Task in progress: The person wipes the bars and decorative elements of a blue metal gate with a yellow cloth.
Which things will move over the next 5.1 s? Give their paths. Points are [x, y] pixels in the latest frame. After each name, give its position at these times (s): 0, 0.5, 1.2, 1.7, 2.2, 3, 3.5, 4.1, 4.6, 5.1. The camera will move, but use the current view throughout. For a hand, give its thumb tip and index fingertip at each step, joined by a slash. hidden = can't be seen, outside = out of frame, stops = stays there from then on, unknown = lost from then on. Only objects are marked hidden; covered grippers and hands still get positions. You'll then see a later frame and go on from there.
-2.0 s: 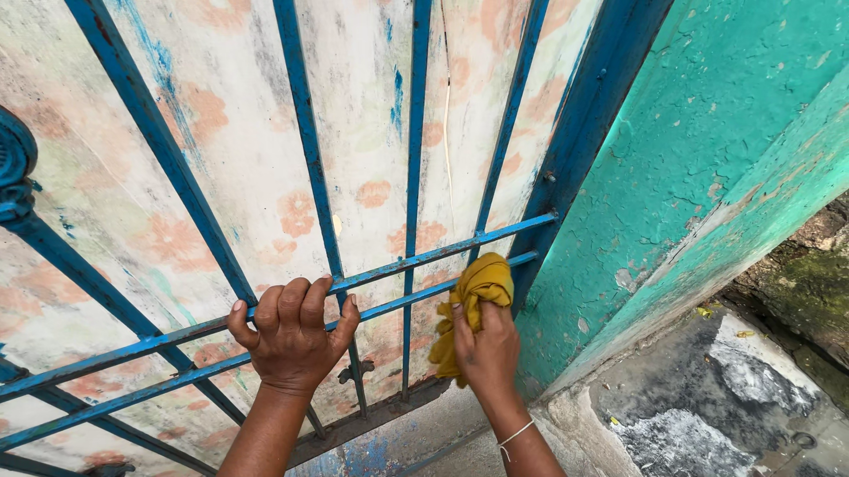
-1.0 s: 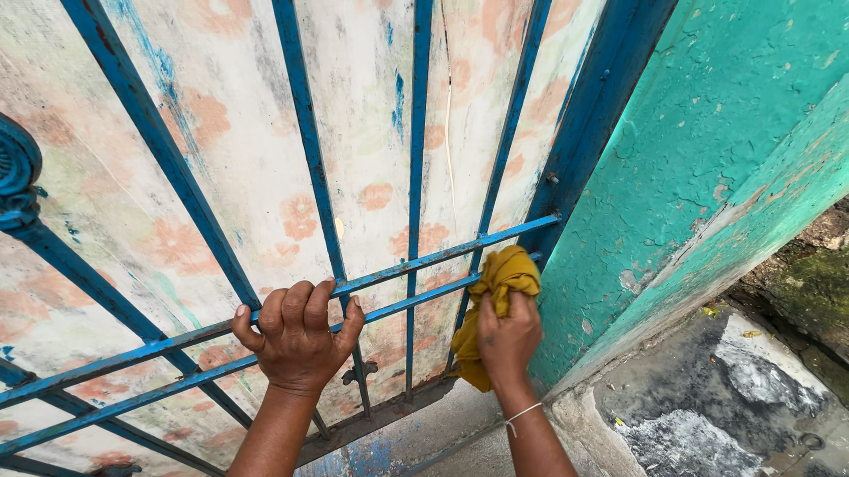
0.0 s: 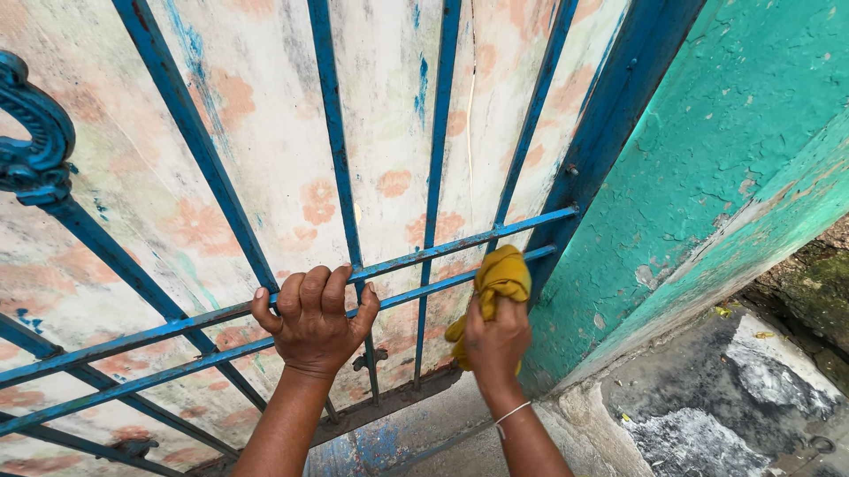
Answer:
yellow cloth: [500, 285] [504, 309] [505, 305] [416, 335] [472, 293] [506, 306] [514, 341] [441, 305] [513, 298] [433, 330]
right hand: [477, 297]/[490, 293] [527, 282]/[540, 274] [525, 280]/[538, 269] [431, 322]/[438, 304] [451, 307]/[462, 300] [545, 276]/[540, 261] [525, 302]/[518, 300] [419, 321]/[434, 315] [526, 275]/[542, 263] [451, 302]/[466, 294]

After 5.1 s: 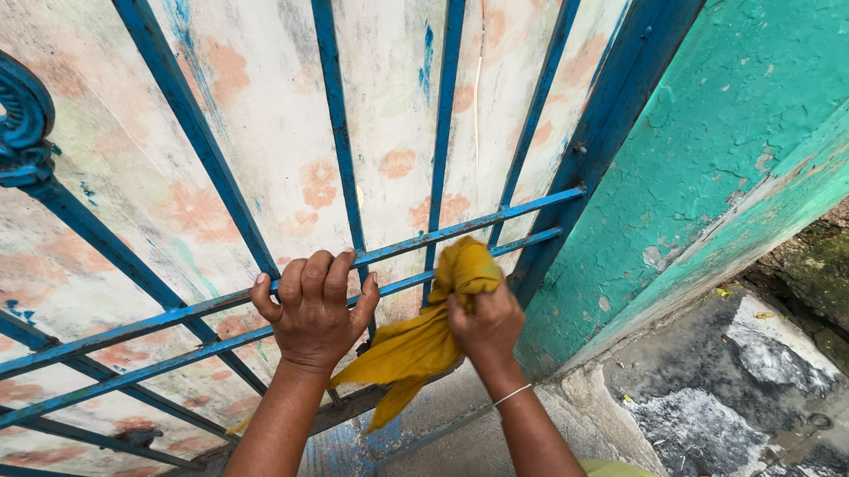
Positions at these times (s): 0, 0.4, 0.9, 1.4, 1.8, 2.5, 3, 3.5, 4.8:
yellow cloth: [435, 318] [526, 263] [468, 305] [415, 304] [507, 291] [492, 306] [483, 314] [410, 250] outside
left hand: [370, 276]/[348, 255] [370, 276]/[347, 260] [368, 278]/[347, 257] [368, 274]/[347, 256] [366, 275]/[344, 256] [370, 275]/[349, 259] [368, 270]/[347, 256] [296, 347]/[282, 290] outside
right hand: [454, 289]/[469, 281] [508, 276]/[524, 273] [502, 271]/[512, 261] [408, 325]/[416, 307] [529, 258]/[543, 241] [531, 278]/[542, 270] [502, 281]/[502, 279] [379, 259]/[413, 241] outside

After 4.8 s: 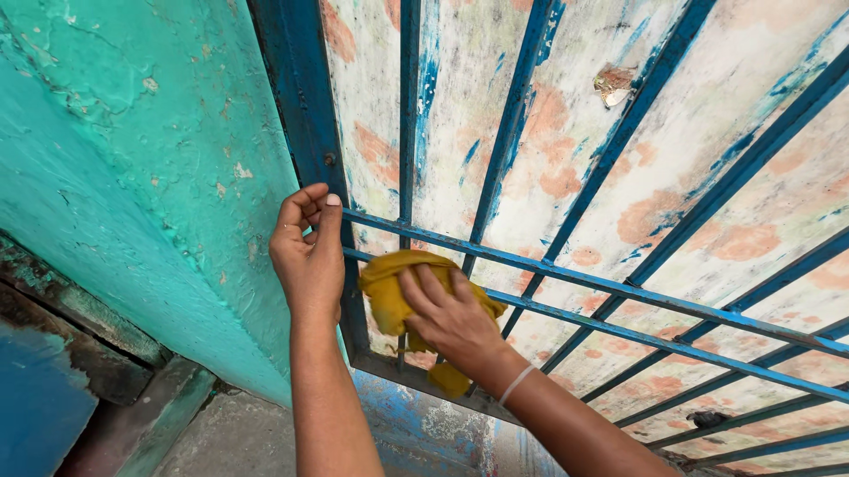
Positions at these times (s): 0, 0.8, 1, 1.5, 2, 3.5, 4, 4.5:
yellow cloth: [405, 294] [536, 282] [419, 245] [505, 302] [562, 307] [415, 247] [484, 299] outside
left hand: [334, 199]/[328, 190] [306, 196]/[295, 180] [311, 194]/[300, 183] [342, 204]/[331, 186] [385, 213]/[393, 207] [350, 204]/[345, 179] [401, 205]/[391, 186] [548, 231]/[545, 221]
right hand: [422, 327]/[413, 313] [499, 291]/[514, 287] [362, 245]/[375, 233] [519, 300]/[528, 302] [524, 314]/[523, 293] [359, 264]/[331, 222] [500, 322]/[521, 327] outside

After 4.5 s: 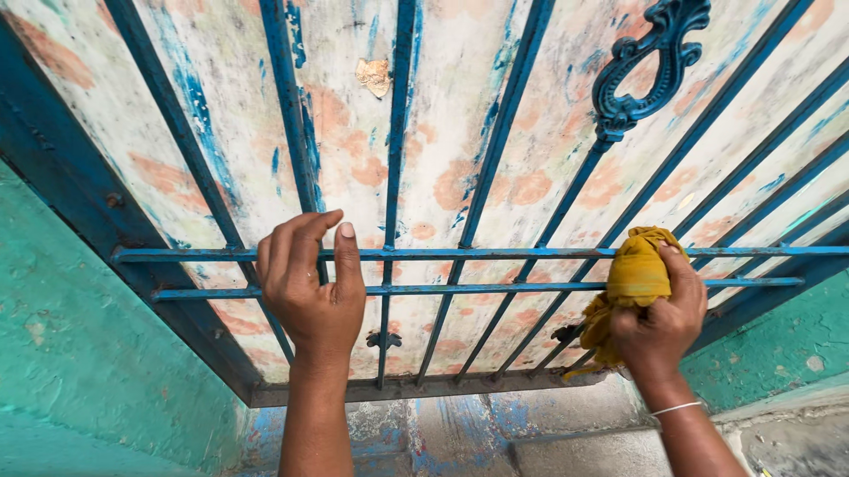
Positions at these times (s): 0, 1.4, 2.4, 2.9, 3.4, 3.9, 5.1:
yellow cloth: [634, 281] [642, 302] [652, 300] [649, 291] [729, 313] [664, 298] [772, 267]
left hand: [345, 225]/[339, 216] [467, 260]/[428, 246] [531, 291]/[504, 278] [693, 416]/[678, 386] [641, 445]/[639, 398] [492, 272]/[482, 242] [482, 265]/[473, 248]
right hand: [628, 292]/[638, 270] [670, 286]/[679, 261] [704, 265]/[725, 245] [645, 297]/[655, 291] [761, 282]/[795, 263] [700, 276]/[721, 253] [791, 262]/[809, 237]

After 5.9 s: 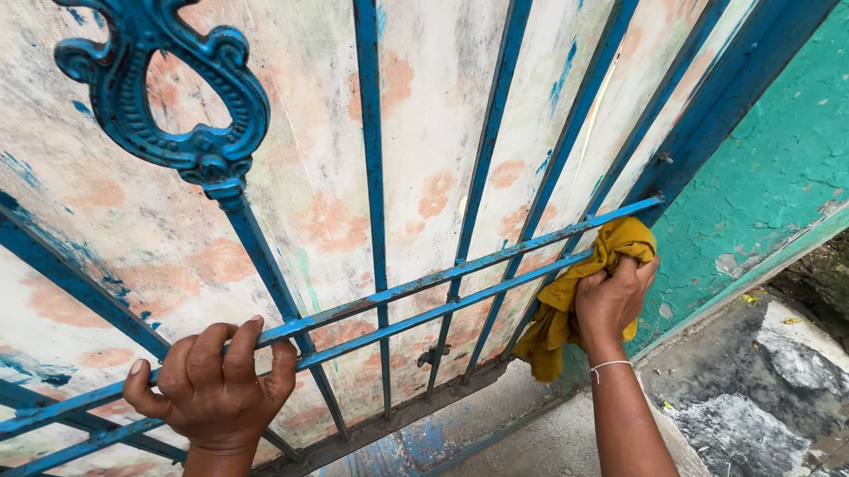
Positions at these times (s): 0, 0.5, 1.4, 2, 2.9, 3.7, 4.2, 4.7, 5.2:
yellow cloth: [584, 278] [572, 293] [556, 298] [581, 299] [526, 305] [572, 278] [553, 308] [494, 312] [574, 283]
right hand: [602, 272]/[617, 256] [592, 277]/[610, 259] [594, 275]/[604, 261] [558, 297]/[576, 280] [476, 313]/[489, 295] [620, 240]/[600, 239] [620, 251]/[606, 254] [481, 310]/[484, 296] [612, 242]/[618, 241]

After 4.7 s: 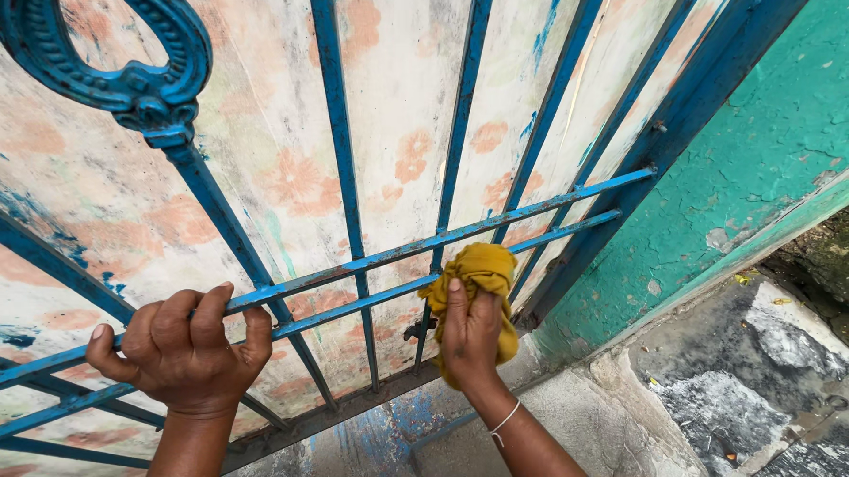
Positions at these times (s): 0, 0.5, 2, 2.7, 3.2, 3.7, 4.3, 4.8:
yellow cloth: [478, 285] [564, 258] [484, 310] [507, 306] [532, 281] [298, 431] outside outside
left hand: [245, 310]/[225, 295] [245, 307]/[228, 293] [243, 308]/[226, 290] [240, 308]/[223, 295] [251, 305]/[231, 290] [242, 349]/[206, 311] outside outside
right hand: [464, 283]/[469, 269] [605, 216]/[612, 215] [547, 244]/[553, 244] [574, 270]/[578, 259] [561, 236]/[557, 234] [308, 419]/[320, 394] outside [316, 230]/[312, 179]

